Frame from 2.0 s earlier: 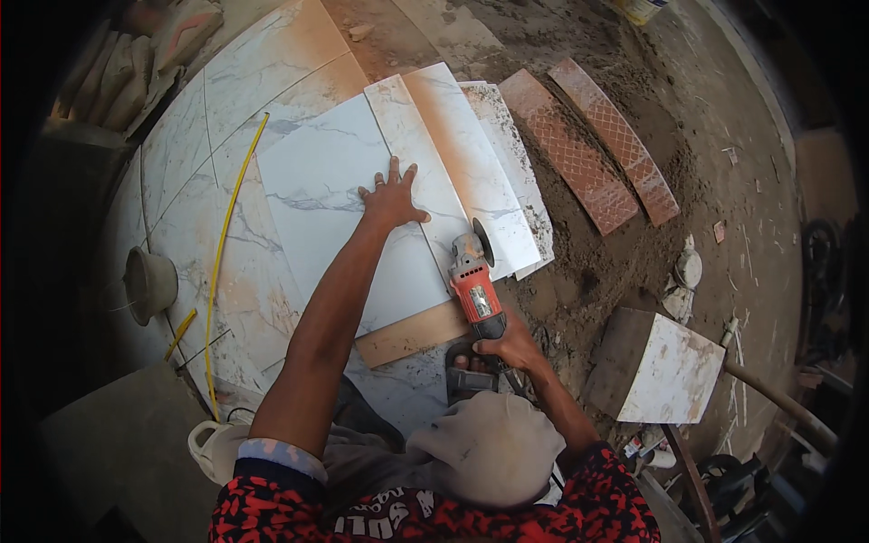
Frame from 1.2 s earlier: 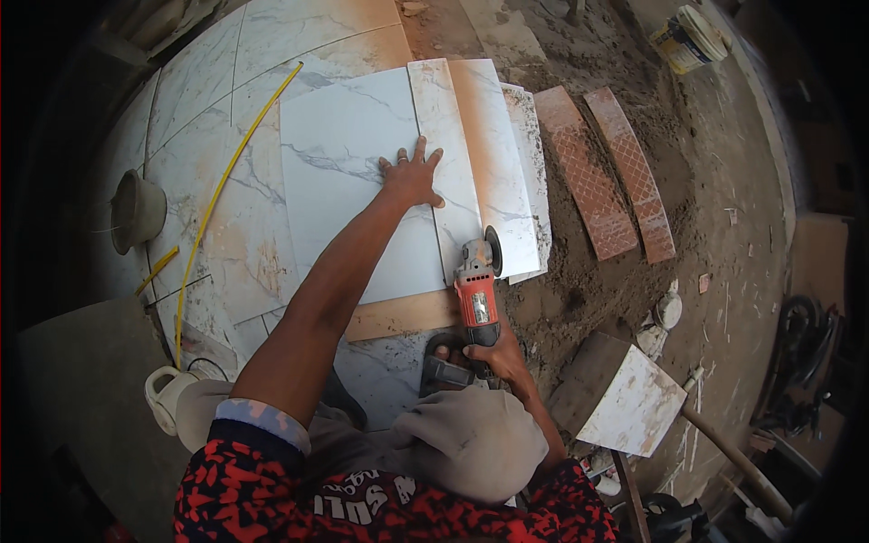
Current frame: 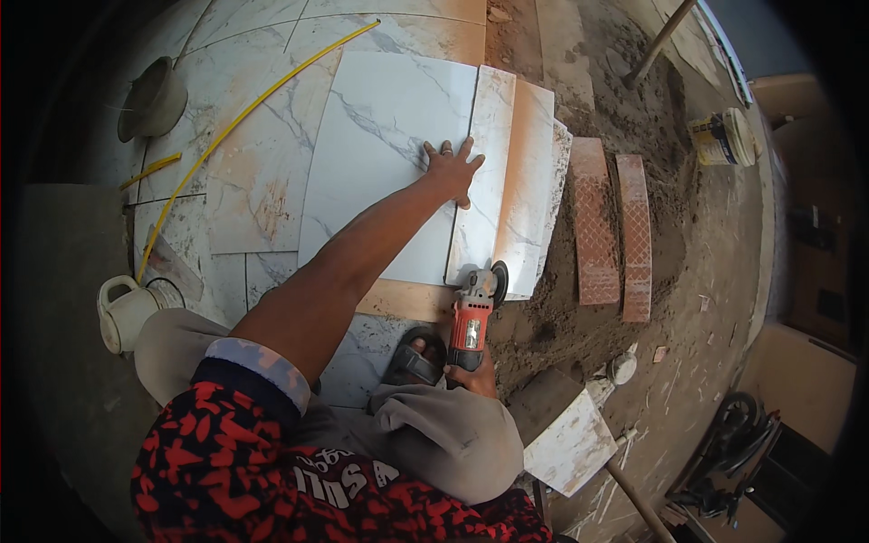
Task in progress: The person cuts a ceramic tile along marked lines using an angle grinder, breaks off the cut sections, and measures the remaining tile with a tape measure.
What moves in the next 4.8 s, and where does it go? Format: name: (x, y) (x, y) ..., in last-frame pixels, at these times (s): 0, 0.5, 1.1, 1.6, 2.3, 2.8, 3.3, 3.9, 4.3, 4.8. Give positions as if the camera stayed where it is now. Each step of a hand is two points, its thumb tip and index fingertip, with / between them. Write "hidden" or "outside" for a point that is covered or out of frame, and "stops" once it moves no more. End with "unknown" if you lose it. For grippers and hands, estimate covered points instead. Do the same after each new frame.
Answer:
red angle grinder: (471, 323) (471, 331) (517, 362) (531, 269) (497, 91) stops
narrow white marble tile strip: (485, 172) (485, 172) (485, 175) (400, 156) (349, 156) stops
large white marble tile: (401, 163) (401, 163) (401, 163) (424, 164) (436, 166) stops
right hand: (448, 372)/(465, 343) (445, 383)/(463, 356) (445, 424)/(461, 402) (503, 317)/(519, 291) (477, 124)/(487, 118) stops

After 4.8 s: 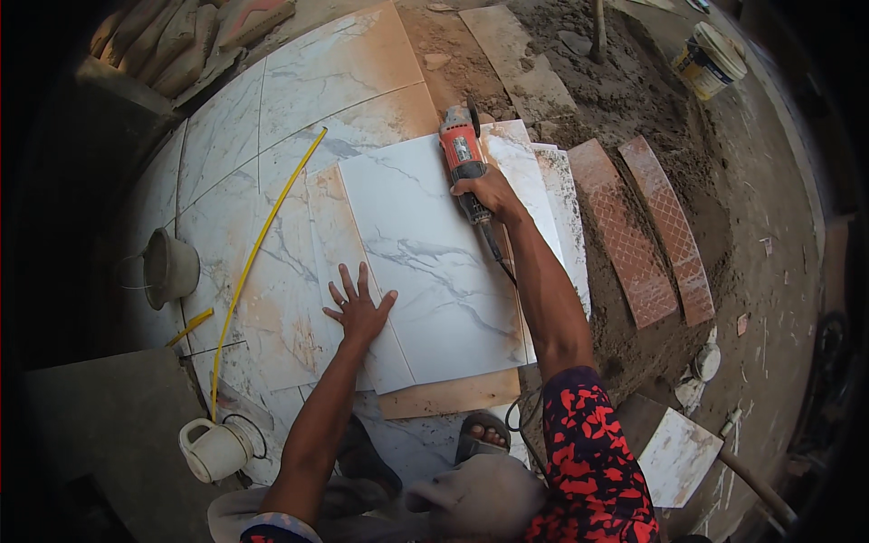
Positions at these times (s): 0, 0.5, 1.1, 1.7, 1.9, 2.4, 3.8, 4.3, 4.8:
red angle grinder: (462, 149) (461, 155) (464, 158) (465, 163) (465, 164) (467, 168) (470, 176) (470, 180) (471, 184)
right hand: (457, 190)/(465, 181) (458, 199)/(465, 188) (459, 202)/(467, 191) (463, 208)/(469, 199) (462, 208)/(468, 201) (464, 212)/(470, 203) (466, 223)/(474, 213) (467, 227)/(474, 214) (468, 231)/(475, 217)

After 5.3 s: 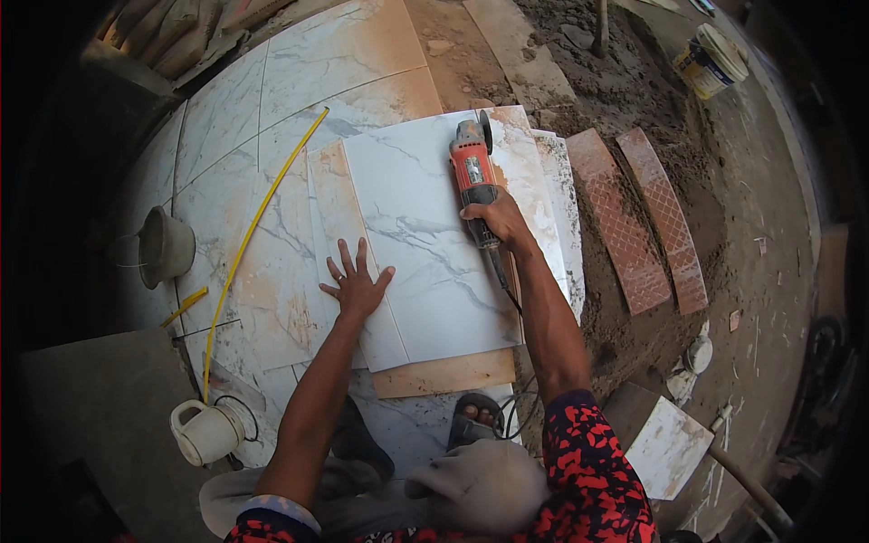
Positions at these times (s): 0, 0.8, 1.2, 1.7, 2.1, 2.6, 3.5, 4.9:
red angle grinder: (472, 170) (474, 174) (475, 177) (475, 181) (476, 188) (477, 190) (479, 196) (481, 206)
right hand: (468, 215)/(475, 204) (469, 222)/(477, 208) (469, 225)/(478, 211) (470, 229)/(477, 216) (471, 233)/(481, 219) (472, 237)/(482, 220) (473, 245)/(482, 228) (475, 254)/(483, 238)

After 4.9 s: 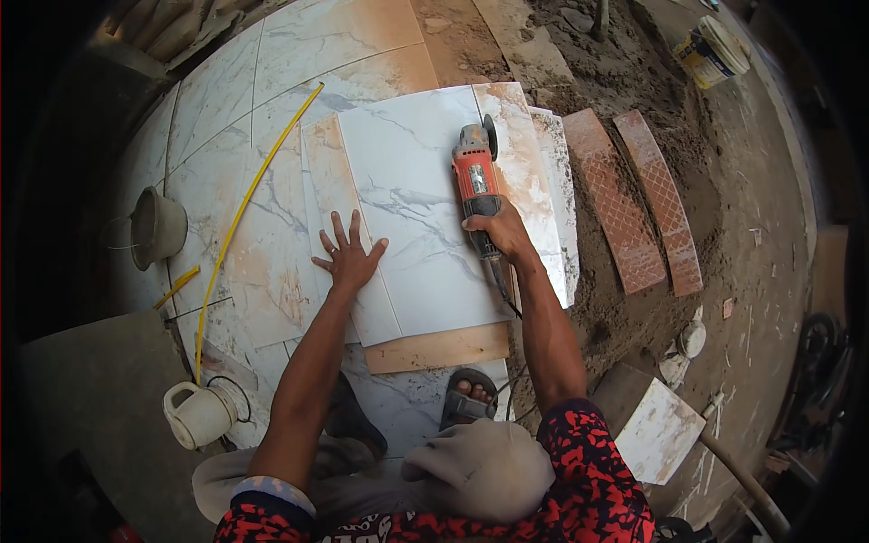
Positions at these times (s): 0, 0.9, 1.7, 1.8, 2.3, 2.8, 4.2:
red angle grinder: (477, 178) (478, 187) (480, 192) (479, 194) (480, 200) (479, 203) (483, 212)
right hand: (470, 225)/(478, 211) (473, 236)/(485, 215) (474, 243)/(489, 220) (474, 244)/(489, 220) (475, 249)/(490, 225) (475, 254)/(491, 227) (476, 263)/(488, 240)

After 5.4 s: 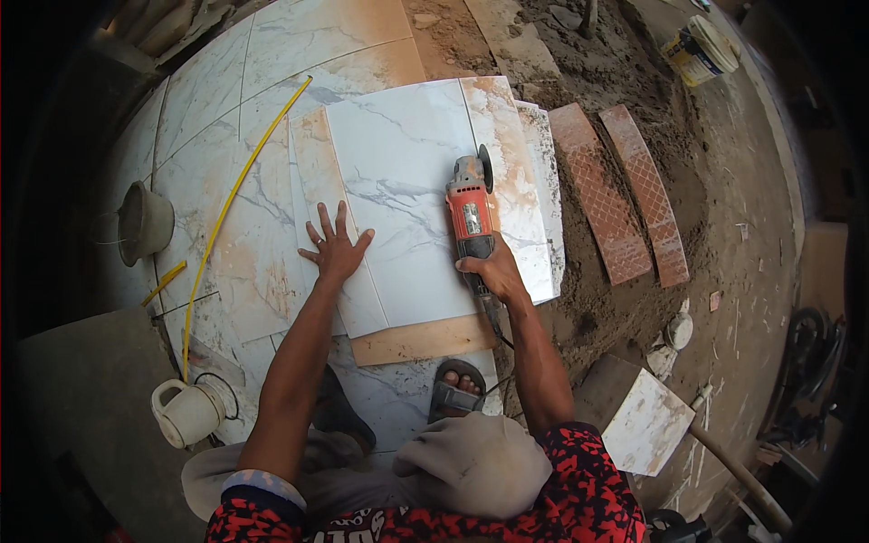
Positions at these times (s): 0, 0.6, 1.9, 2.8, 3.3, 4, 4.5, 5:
red angle grinder: (470, 214) (469, 217) (472, 226) (475, 233) (474, 238) (477, 241) (476, 245) (477, 248)
right hand: (462, 264)/(477, 241) (462, 267)/(477, 243) (463, 277)/(477, 253) (466, 284)/(479, 258) (467, 290)/(481, 262) (467, 292)/(481, 265) (468, 297)/(483, 268) (469, 300)/(483, 270)

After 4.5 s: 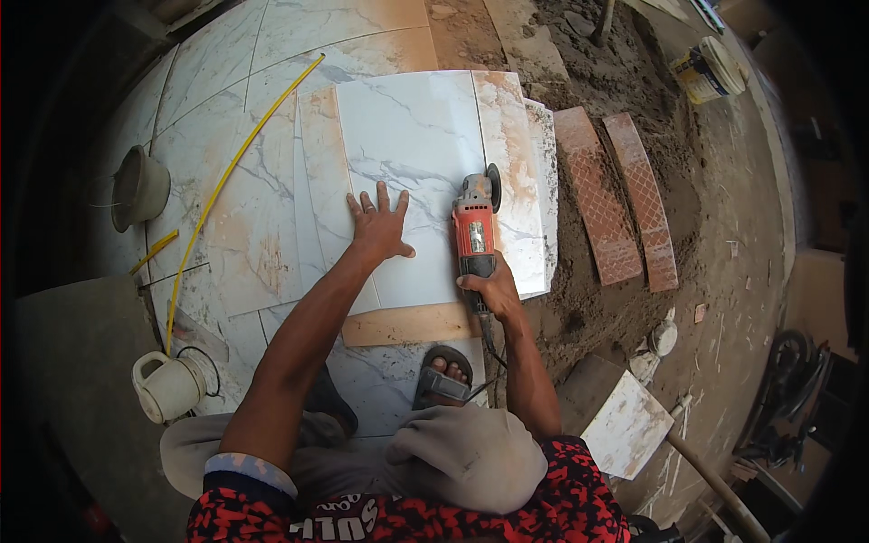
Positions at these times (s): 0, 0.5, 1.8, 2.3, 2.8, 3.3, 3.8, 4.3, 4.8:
red angle grinder: (474, 233) (474, 236) (478, 244) (476, 247) (472, 252) (475, 255) (474, 259) (475, 263) (479, 268)
right hand: (462, 283)/(478, 257) (463, 287)/(478, 259) (465, 294)/(482, 266) (466, 297)/(482, 270) (464, 301)/(480, 273) (465, 305)/(481, 278) (465, 309)/(481, 281) (466, 313)/(482, 285) (467, 317)/(484, 290)

